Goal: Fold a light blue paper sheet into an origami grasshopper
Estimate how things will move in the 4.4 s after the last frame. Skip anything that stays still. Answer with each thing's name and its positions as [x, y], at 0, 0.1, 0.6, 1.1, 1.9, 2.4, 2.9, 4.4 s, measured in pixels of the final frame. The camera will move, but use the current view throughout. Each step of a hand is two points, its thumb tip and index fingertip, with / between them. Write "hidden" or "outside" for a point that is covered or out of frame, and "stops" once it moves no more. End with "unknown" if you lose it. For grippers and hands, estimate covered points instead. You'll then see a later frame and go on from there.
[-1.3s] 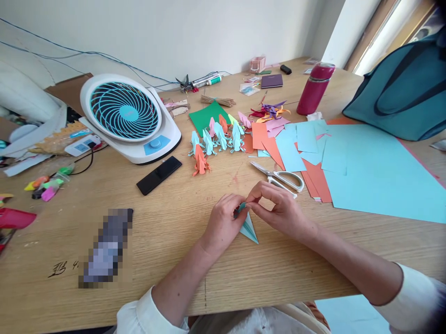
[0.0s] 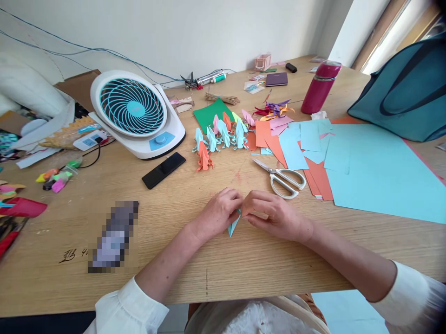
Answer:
light blue folded origami paper: [234, 222] [234, 221] [233, 221] [236, 223] [235, 213] [234, 212] [233, 221] [250, 194]
left hand: [239, 210]/[245, 210] [238, 208]/[242, 210] [233, 206]/[240, 208] [230, 211]/[238, 218] [228, 228]/[242, 221] [232, 231]/[243, 226] [235, 217]/[233, 211] [248, 194]/[249, 194]
right hand: [246, 216]/[245, 221] [244, 218]/[244, 223] [244, 213]/[239, 213] [247, 211]/[242, 216] [252, 219]/[240, 219] [252, 212]/[242, 213] [259, 201]/[249, 203] [260, 194]/[260, 194]

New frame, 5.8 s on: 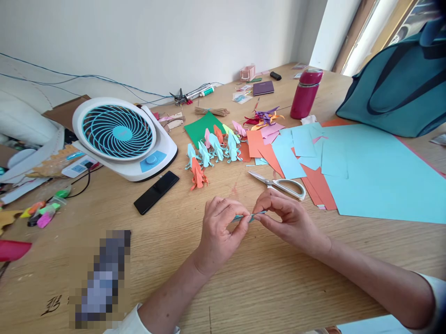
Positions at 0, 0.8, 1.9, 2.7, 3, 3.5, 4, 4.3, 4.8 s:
light blue folded origami paper: [249, 217] [247, 217] [247, 211] [238, 209] [243, 219] [248, 201] [250, 201] [250, 201] [244, 216]
left hand: [247, 214]/[249, 219] [245, 212]/[244, 217] [239, 207]/[241, 209] [229, 199]/[230, 206] [241, 210]/[245, 208] [243, 214]/[250, 212] [255, 221]/[246, 204] [238, 212]/[245, 200] [231, 206]/[243, 197]
right hand: [257, 216]/[256, 217] [258, 211]/[256, 213] [260, 203]/[260, 208] [257, 205]/[259, 212] [251, 218]/[253, 223] [252, 209]/[260, 214] [252, 209]/[257, 211] [250, 210]/[253, 209] [260, 200]/[264, 187]

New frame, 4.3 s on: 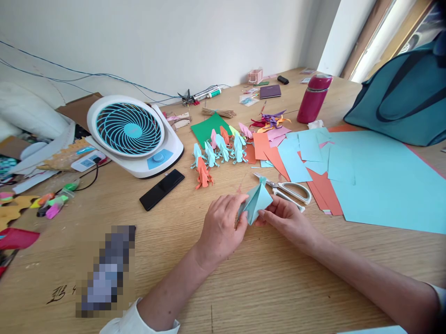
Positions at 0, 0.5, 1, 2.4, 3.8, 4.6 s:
light blue folded origami paper: [256, 202] [249, 217] [258, 230] [258, 222] [260, 223] [248, 234]
left hand: [243, 212]/[250, 201] [237, 206]/[250, 198] [257, 218]/[256, 196] [250, 230]/[249, 221] [257, 204]/[259, 210] [262, 201]/[271, 214]
right hand: [256, 210]/[259, 210] [266, 202]/[270, 189] [260, 217]/[255, 215] [264, 212]/[272, 216] [264, 206]/[267, 211] [265, 205]/[268, 210]

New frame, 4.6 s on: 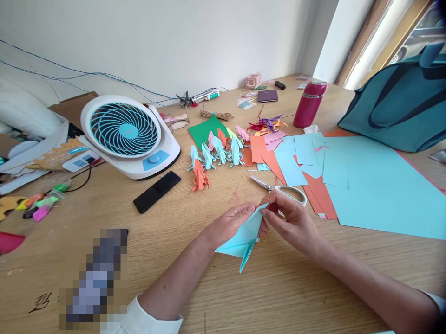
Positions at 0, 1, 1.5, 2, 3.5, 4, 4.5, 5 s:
light blue folded origami paper: [244, 238] [260, 243] [254, 234] [254, 233] [254, 231] [251, 232] [247, 237] [249, 241]
left hand: [258, 205]/[267, 218] [262, 210]/[274, 222] [256, 221]/[263, 226] [257, 205]/[269, 213] [264, 211]/[276, 222] [265, 211]/[269, 225] [264, 211]/[267, 227] [264, 212]/[267, 221]
right hand: [261, 209]/[264, 214] [265, 208]/[265, 218] [267, 207]/[266, 215] [264, 209]/[263, 212] [264, 206]/[267, 211] [268, 204]/[267, 212] [270, 203]/[263, 203] [266, 206]/[266, 209]

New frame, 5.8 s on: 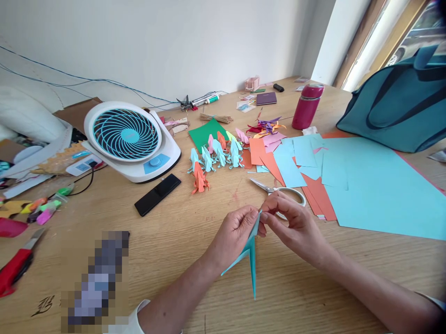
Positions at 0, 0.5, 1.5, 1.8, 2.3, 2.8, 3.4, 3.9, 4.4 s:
light blue folded origami paper: [250, 243] [251, 250] [252, 253] [250, 255] [248, 247] [251, 233] [259, 236] [247, 265] [242, 249]
left hand: [262, 209]/[264, 233] [261, 213]/[261, 235] [258, 214]/[260, 231] [261, 213]/[265, 229] [259, 217]/[270, 218] [264, 225]/[271, 211] [259, 228]/[271, 221] [240, 258]/[249, 241] [237, 256]/[244, 254]
right hand: [261, 213]/[265, 227] [262, 213]/[266, 226] [260, 214]/[263, 224] [262, 211]/[265, 223] [264, 210]/[265, 219] [271, 211]/[270, 213] [269, 225]/[267, 226] [249, 259]/[241, 262] [251, 260]/[242, 265]

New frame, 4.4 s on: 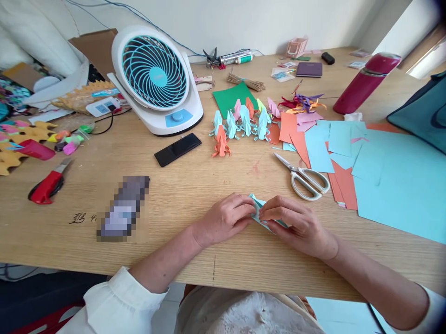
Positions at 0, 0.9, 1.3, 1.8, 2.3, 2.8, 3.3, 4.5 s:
light blue folded origami paper: [259, 212] [262, 205] [261, 204] [261, 203] [268, 203] [267, 195] [265, 193] [262, 206]
left hand: [251, 217]/[258, 217] [256, 200]/[258, 203] [252, 201]/[257, 203] [256, 200]/[257, 192] [270, 201]/[275, 209] [270, 199]/[274, 210] [267, 200]/[267, 213] [256, 196]/[262, 196]
right hand: [269, 221]/[260, 223] [269, 216]/[262, 217] [264, 223]/[257, 225] [271, 216]/[264, 217] [279, 207]/[273, 206] [278, 206]/[273, 207] [269, 213]/[261, 216] [273, 199]/[269, 199]

